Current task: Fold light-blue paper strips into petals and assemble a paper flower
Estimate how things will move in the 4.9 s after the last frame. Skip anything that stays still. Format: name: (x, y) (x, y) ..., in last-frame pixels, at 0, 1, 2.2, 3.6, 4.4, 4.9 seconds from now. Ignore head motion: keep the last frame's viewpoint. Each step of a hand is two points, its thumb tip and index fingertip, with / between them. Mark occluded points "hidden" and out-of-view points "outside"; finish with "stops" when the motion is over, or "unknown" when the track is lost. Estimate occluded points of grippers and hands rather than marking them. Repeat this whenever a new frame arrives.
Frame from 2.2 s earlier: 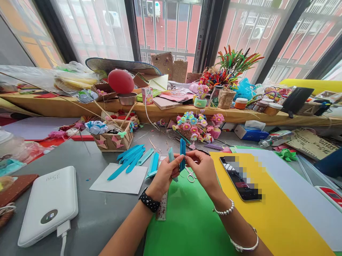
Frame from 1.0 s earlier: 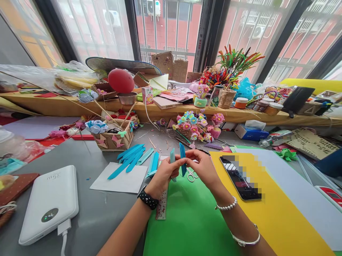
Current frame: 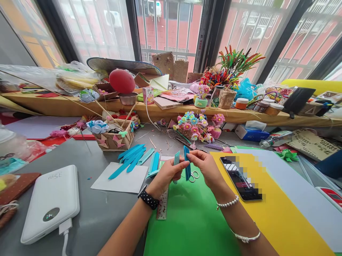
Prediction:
black smartphone: (241, 178) (241, 178) (237, 180) (238, 177) (233, 175) (231, 175)
folded bright blue paper strip: (188, 163) (189, 161) (184, 160) stops
left hand: (191, 162)/(186, 164) (192, 169)/(187, 173) (189, 162)/(184, 167) (186, 161)/(180, 165) stops
right hand: (187, 155)/(187, 157) (189, 153)/(189, 155) (217, 160)/(223, 169) (239, 186)/(249, 181) (235, 189)/(241, 170) (237, 189)/(237, 168)

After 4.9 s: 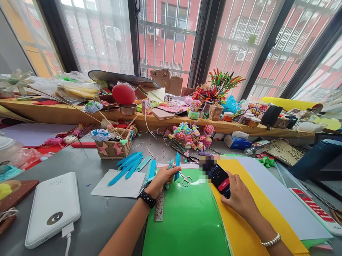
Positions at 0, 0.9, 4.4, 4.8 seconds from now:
black smartphone: (220, 178) (215, 175) (191, 186) (201, 191)
folded bright blue paper strip: (177, 166) (177, 166) (174, 155) (172, 161)
left hand: (183, 167)/(175, 172) (182, 167)/(175, 172) (179, 164)/(173, 171) (177, 162)/(174, 167)
right hand: (226, 192)/(226, 173) (221, 191)/(224, 170) (196, 207)/(203, 177) (207, 208)/(210, 185)

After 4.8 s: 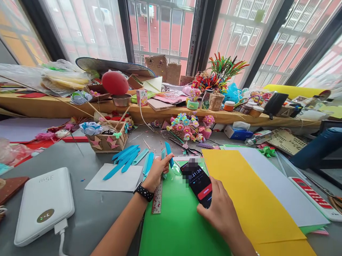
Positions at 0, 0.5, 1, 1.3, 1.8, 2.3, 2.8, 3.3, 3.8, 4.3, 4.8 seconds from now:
black smartphone: (199, 183) (195, 190) stops
right hand: (205, 200)/(208, 177) (195, 210)/(205, 183) (198, 214)/(200, 191) (207, 204)/(208, 191) (209, 202)/(206, 187) (207, 194)/(208, 180) (211, 190)/(209, 186) (209, 187)/(204, 181) (200, 187)/(196, 177) (201, 188)/(195, 182) (206, 188)/(200, 187)

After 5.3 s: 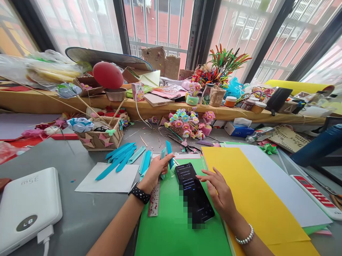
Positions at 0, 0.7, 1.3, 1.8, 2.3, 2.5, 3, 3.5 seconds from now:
right hand: (207, 185)/(201, 183) (205, 185)/(198, 183) (203, 185)/(195, 180) (218, 175)/(209, 177) (215, 174)/(208, 177) (218, 174)/(210, 176) (204, 195)/(212, 191) (189, 216)/(206, 205)

